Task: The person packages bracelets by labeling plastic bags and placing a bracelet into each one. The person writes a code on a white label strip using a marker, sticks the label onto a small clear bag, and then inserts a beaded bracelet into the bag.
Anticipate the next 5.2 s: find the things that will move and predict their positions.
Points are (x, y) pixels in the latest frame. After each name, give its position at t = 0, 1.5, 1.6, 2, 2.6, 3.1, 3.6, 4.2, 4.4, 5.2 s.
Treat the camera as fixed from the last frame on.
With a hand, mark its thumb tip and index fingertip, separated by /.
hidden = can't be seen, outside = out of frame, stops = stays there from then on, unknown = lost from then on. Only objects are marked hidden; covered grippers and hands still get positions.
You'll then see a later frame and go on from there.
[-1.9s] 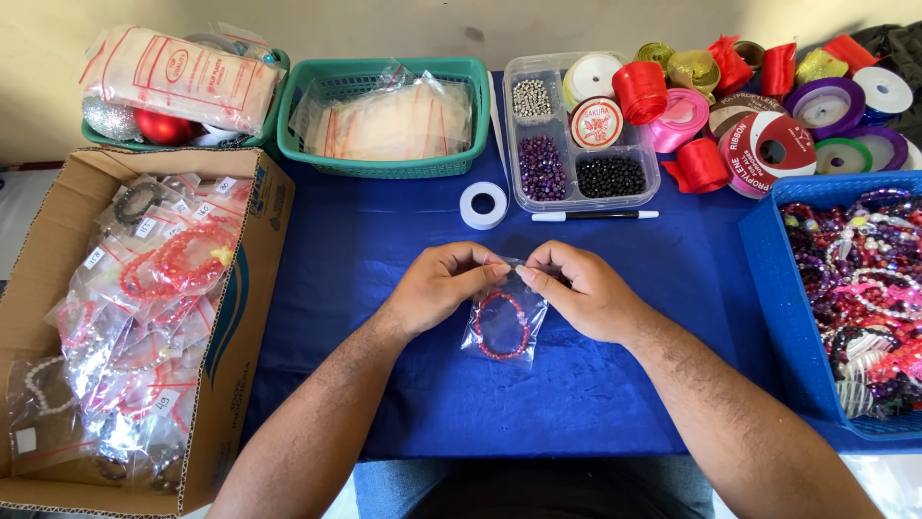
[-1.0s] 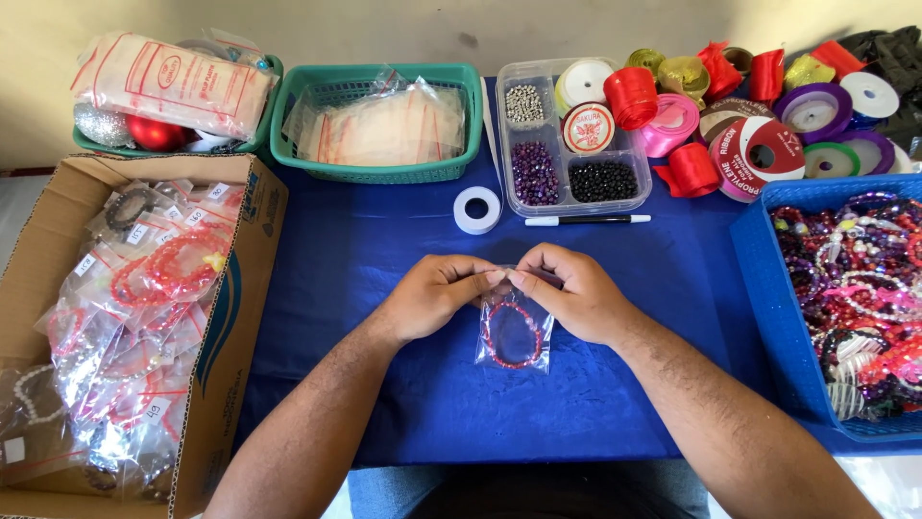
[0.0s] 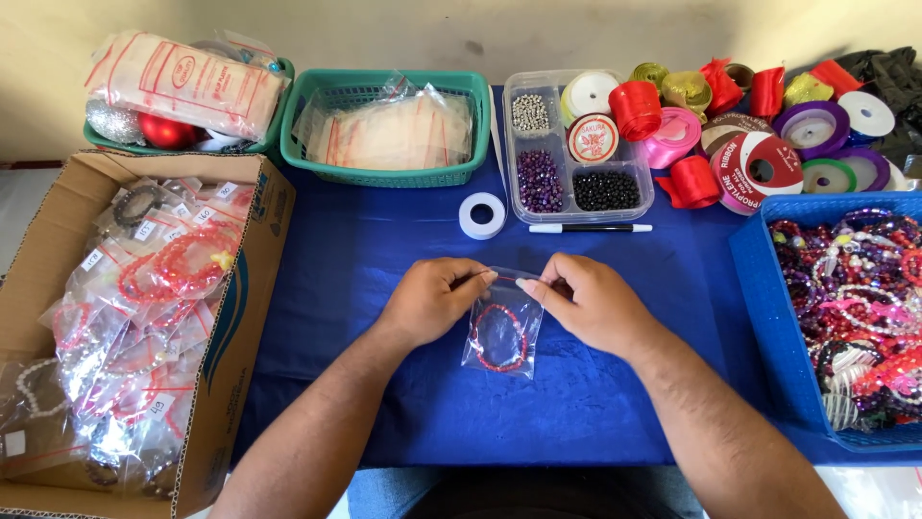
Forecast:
clear bag with red bead bracelet: (501, 330) (328, 237) stops
silver bead bracelet with pink charms: hidden hidden hidden hidden (904, 292) (843, 259) (821, 264) (528, 256) (518, 268) (505, 301)
left hand: (490, 279)/(493, 280) (486, 301)/(477, 285) (480, 292)/(470, 281) (493, 289)/(484, 282) (492, 288)/(481, 280) (497, 293)/(489, 283) (492, 293)/(485, 280) (478, 273)/(483, 270) (478, 288)/(488, 273) (501, 318)/(503, 260)
right hand: (528, 290)/(548, 292) (423, 294)/(410, 241) (488, 290)/(489, 244) (847, 283)/(847, 255) outside (915, 200)/(921, 213) (881, 218)/(877, 228) (597, 210)/(584, 218) (579, 232)/(566, 217) (515, 293)/(521, 268)

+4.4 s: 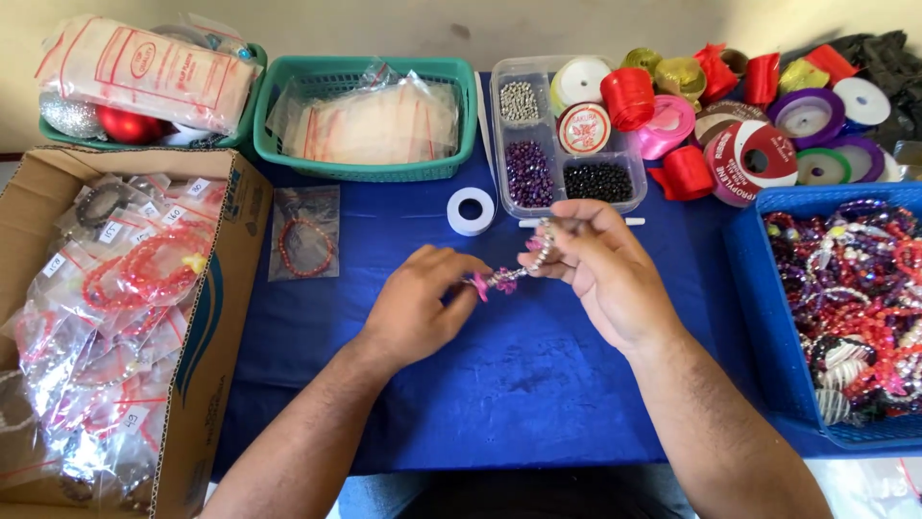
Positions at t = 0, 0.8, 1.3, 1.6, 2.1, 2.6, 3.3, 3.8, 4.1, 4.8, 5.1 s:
silver bead bracelet with pink charms: (513, 268) (510, 295) (485, 280) (494, 277) (498, 281) (503, 284) (501, 299) (509, 296) stops
small clear zip bag: hidden hidden hidden hidden hidden hidden hidden (383, 95) (459, 159) (498, 328) (502, 333)
left hand: (469, 285)/(480, 269) (493, 315)/(495, 256) (465, 265)/(462, 238) (461, 275)/(457, 247) (462, 281)/(454, 253) (468, 285)/(455, 264) (393, 149)/(373, 141) (380, 117)/(372, 122) (424, 125)/(459, 126) (503, 323)/(514, 264) (495, 311)/(506, 292)
right hand: (572, 228)/(559, 213) (507, 290)/(513, 265) (492, 293)/(496, 293) (513, 282)/(515, 273) (517, 290)/(533, 293) (518, 287)/(528, 279) (520, 279)/(530, 276) (518, 280)/(528, 278) (534, 254)/(531, 241) (509, 294)/(518, 302) (515, 293)/(526, 308)

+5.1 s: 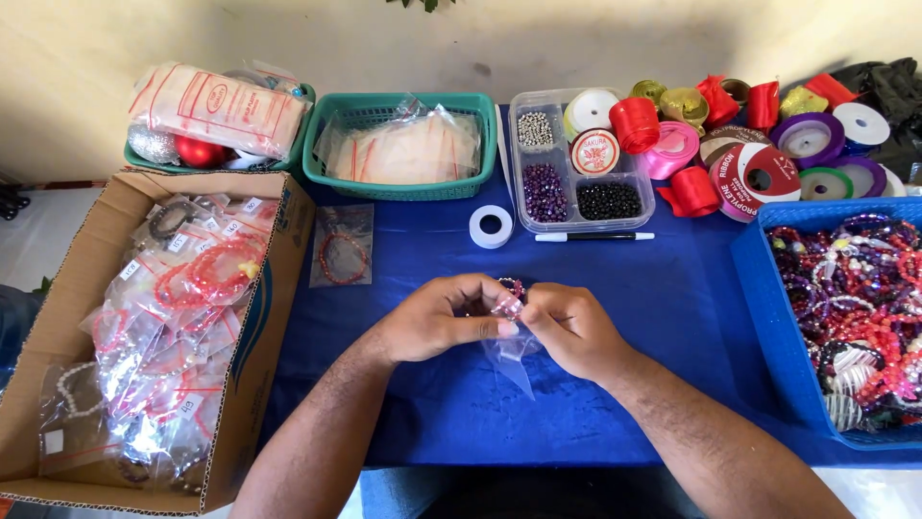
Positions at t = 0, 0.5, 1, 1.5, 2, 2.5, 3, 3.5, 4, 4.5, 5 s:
silver bead bracelet with pink charms: (507, 293) (507, 293) (507, 293) (493, 318) (514, 290) (512, 301) (524, 288) (529, 277) (512, 273) (504, 279) (498, 282)
small clear zip bag: (511, 350) (514, 344) (470, 296) (442, 305) (448, 309) (466, 323) (481, 334) (504, 320) (508, 313) (503, 308) (502, 305)
left hand: (504, 328)/(515, 311) (498, 329)/(520, 304) (467, 301)/(481, 250) (454, 311)/(472, 264) (462, 317)/(473, 271) (478, 326)/(498, 272) (494, 336)/(514, 276) (521, 324)/(521, 253) (514, 310)/(505, 240) stops
right hand: (524, 312)/(535, 327) (512, 325)/(538, 320) (523, 293)/(528, 272) (513, 320)/(521, 300) (540, 282)/(536, 269) (549, 285)/(538, 274) (549, 272)/(545, 257) (555, 267)/(556, 250) (534, 288)/(537, 272) (537, 291)/(525, 286) (535, 291)/(527, 281)

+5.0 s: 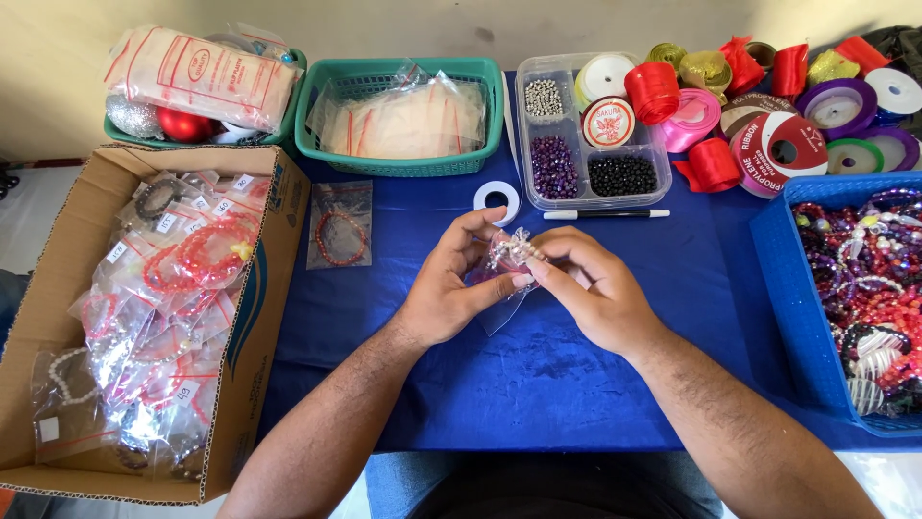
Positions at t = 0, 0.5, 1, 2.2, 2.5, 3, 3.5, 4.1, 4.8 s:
silver bead bracelet with pink charms: (509, 262) (508, 280) (508, 291) (512, 294) (511, 292) (517, 292) (521, 305) (509, 294) (498, 277)
small clear zip bag: (507, 285) (510, 286) (514, 283) (514, 286) (511, 283) (515, 284) (519, 296) (507, 285) (501, 267)
left hand: (518, 285)/(504, 213) (517, 287)/(504, 216) (509, 268)/(514, 259) (495, 248)/(507, 250) (496, 247)/(505, 250) (493, 250)/(500, 254) (503, 260)/(514, 257) (486, 246)/(487, 257) (447, 219)/(477, 218)
right hand: (541, 270)/(534, 259) (530, 287)/(530, 275) (549, 260)/(551, 251) (542, 247)/(541, 253) (545, 247)/(540, 253) (537, 256)/(536, 257) (525, 264)/(526, 266) (541, 259)/(546, 262) (519, 279)/(553, 210)

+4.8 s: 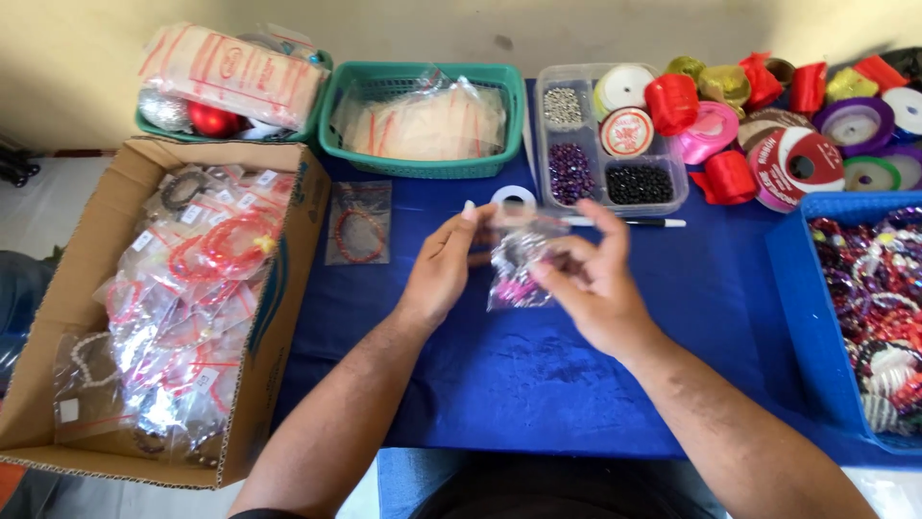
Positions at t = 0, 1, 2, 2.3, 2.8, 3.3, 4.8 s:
silver bead bracelet with pink charms: (519, 271) (351, 230) (343, 225) stops
small clear zip bag: (521, 262) (353, 224) stops
purple bead bracelet: hidden hidden hidden hidden (847, 276) (688, 242) (513, 248)
left hand: (470, 213)/(499, 214) (525, 300)/(525, 244) (521, 292)/(517, 242) (520, 290)/(517, 240) (521, 290)/(518, 241) (529, 289)/(528, 242) (513, 269)/(516, 245)
right hand: (539, 274)/(575, 208) (357, 236)/(365, 208) (671, 190)/(677, 181) (862, 268)/(860, 263) (854, 274)/(864, 271) (743, 228)/(767, 218) (536, 267)/(534, 241)

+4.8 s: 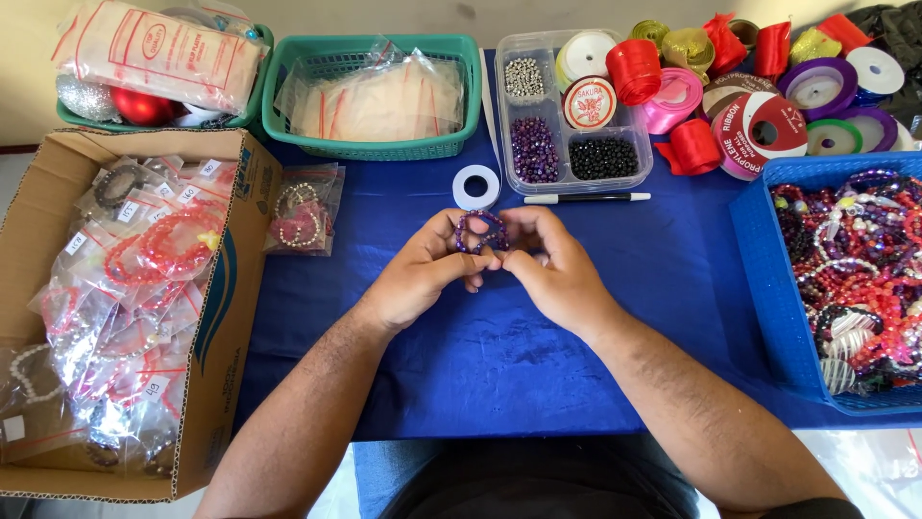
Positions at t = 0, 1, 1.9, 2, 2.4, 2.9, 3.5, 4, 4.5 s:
purple bead bracelet: (481, 234) (478, 249) (483, 258) stops
left hand: (481, 256)/(484, 231) (461, 243)/(468, 225) (474, 256)/(472, 228) (474, 256)/(471, 228) (463, 251)/(465, 222) (466, 266)/(462, 243) (460, 278)/(463, 246) (451, 253)/(447, 232) (399, 118)/(379, 105)
right hand: (506, 253)/(502, 226) (489, 264)/(495, 243) (492, 264)/(508, 247) (490, 268)/(507, 249) (489, 282)/(503, 256) (484, 288)/(499, 254) (484, 287)/(496, 259) (484, 283)/(499, 258) (493, 274)/(502, 255)

